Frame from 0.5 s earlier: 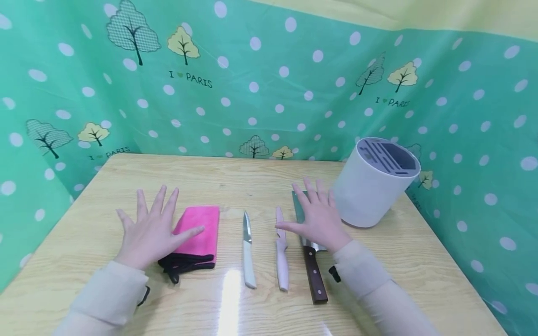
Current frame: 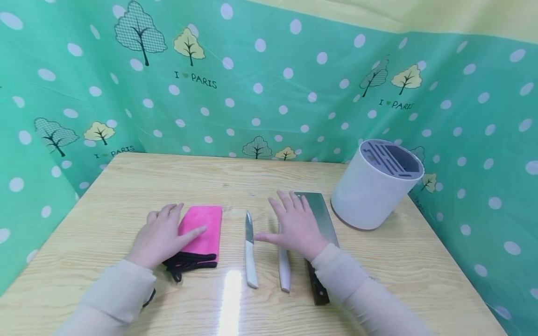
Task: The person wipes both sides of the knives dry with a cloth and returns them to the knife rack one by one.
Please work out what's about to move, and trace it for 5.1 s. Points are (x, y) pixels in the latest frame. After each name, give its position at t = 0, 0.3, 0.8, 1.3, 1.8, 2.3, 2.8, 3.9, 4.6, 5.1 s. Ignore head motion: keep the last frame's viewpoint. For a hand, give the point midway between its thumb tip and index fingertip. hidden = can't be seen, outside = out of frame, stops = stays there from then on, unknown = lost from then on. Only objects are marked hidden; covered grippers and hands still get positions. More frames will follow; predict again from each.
pink cloth with black trim: (200, 238) (200, 238) (200, 238) (201, 239) (201, 238) (205, 236) (206, 235) (208, 230) (209, 216) (216, 202)
paring knife with pale green-white handle: (250, 247) (250, 247) (250, 247) (250, 247) (250, 247) (252, 246) (252, 247) (257, 240) (261, 230) (263, 228)
left hand: (189, 217) (189, 219) (187, 224) (189, 225) (193, 234) (193, 228) (193, 228) (197, 220) (196, 207) (202, 198)
right hand: (259, 217) (251, 229) (248, 253) (245, 258) (248, 256) (248, 257) (249, 256) (253, 250) (258, 238) (263, 234)

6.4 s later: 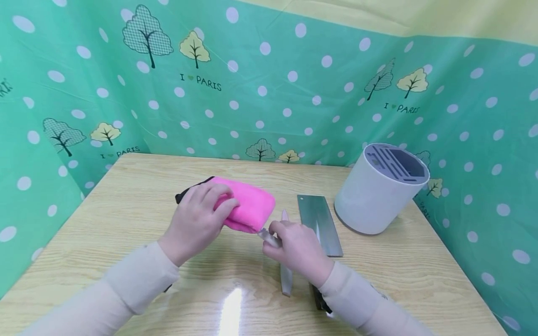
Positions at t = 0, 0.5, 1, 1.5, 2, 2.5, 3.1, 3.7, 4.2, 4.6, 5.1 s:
pink cloth with black trim: (237, 203) (239, 209) (239, 212) (238, 216) (238, 219) (236, 220) (230, 219) (220, 216) (212, 212) (211, 209) (221, 210)
left hand: (226, 203) (229, 212) (235, 217) (237, 223) (236, 226) (233, 226) (227, 224) (218, 220) (211, 215) (211, 210) (220, 211)

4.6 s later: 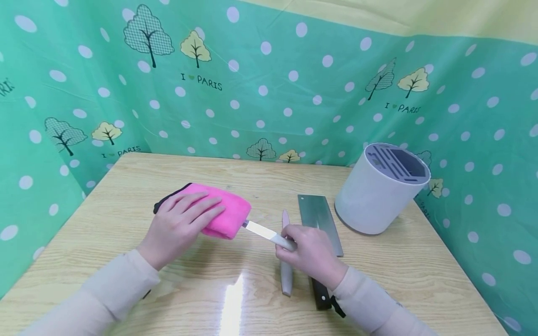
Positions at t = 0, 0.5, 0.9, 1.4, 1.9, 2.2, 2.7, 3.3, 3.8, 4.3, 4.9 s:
pink cloth with black trim: (212, 208) (221, 209) (232, 216) (240, 220) (239, 221) (236, 221) (228, 220) (213, 216) (206, 210) (226, 216) (245, 223)
left hand: (211, 210) (221, 210) (231, 217) (239, 225) (237, 229) (233, 227) (226, 225) (210, 220) (203, 212) (223, 219) (245, 228)

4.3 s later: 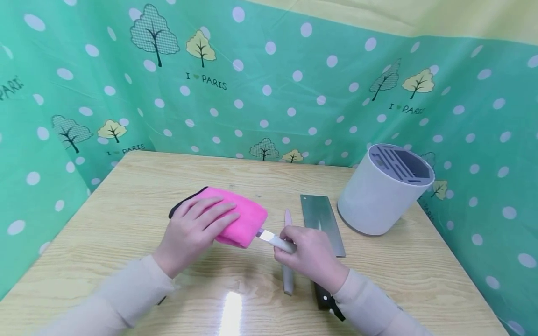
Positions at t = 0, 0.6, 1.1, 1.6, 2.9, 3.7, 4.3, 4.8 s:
pink cloth with black trim: (230, 214) (249, 221) (249, 221) (242, 219) (229, 209) (227, 208) (230, 220) (242, 234)
paring knife with pale green-white handle: (276, 241) (282, 244) (283, 241) (281, 239) (280, 232) (279, 231) stops
left hand: (226, 217) (249, 227) (249, 228) (240, 224) (217, 210) (218, 210) (227, 210) (238, 216)
right hand: (276, 248) (281, 250) (280, 246) (280, 246) (286, 243) (287, 241) (284, 240) (281, 238)

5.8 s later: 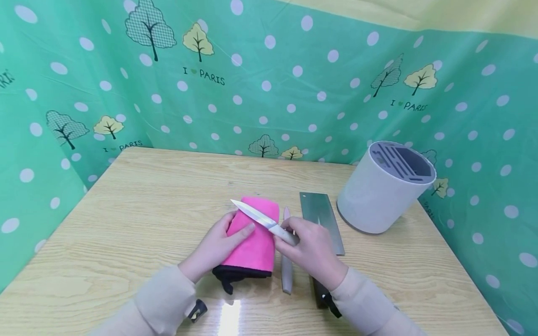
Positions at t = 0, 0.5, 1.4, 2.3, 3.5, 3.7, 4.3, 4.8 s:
pink cloth with black trim: (250, 240) (255, 243) (248, 237) (238, 226) (248, 238) (251, 240) (253, 241) (248, 238)
left hand: (247, 218) (252, 220) (244, 215) (232, 207) (242, 217) (246, 218) (248, 220) (243, 218)

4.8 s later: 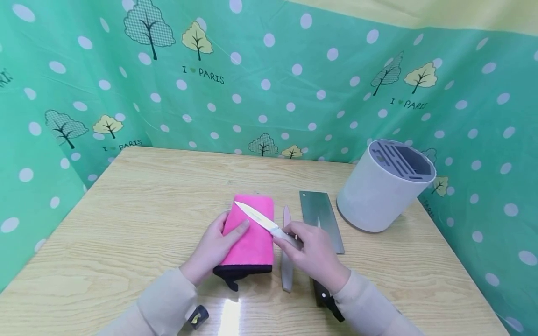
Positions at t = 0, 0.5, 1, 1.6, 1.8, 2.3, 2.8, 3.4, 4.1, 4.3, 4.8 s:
pink cloth with black trim: (248, 237) (240, 231) (234, 227) (227, 220) (227, 220) (228, 219) (232, 220) (239, 217) (249, 216) (251, 217) (253, 220)
paring knife with pale green-white handle: (276, 231) (281, 232) (285, 235) (288, 234) (287, 230) (280, 217) (279, 212) (274, 203) (268, 198) stops
left hand: (242, 217) (234, 212) (226, 207) (218, 202) (216, 200) (219, 200) (223, 201) (232, 199) (245, 200) (249, 201) (251, 205)
right hand: (274, 241) (280, 244) (285, 245) (286, 244) (285, 241) (280, 233) (275, 223) (268, 206) (263, 199) stops

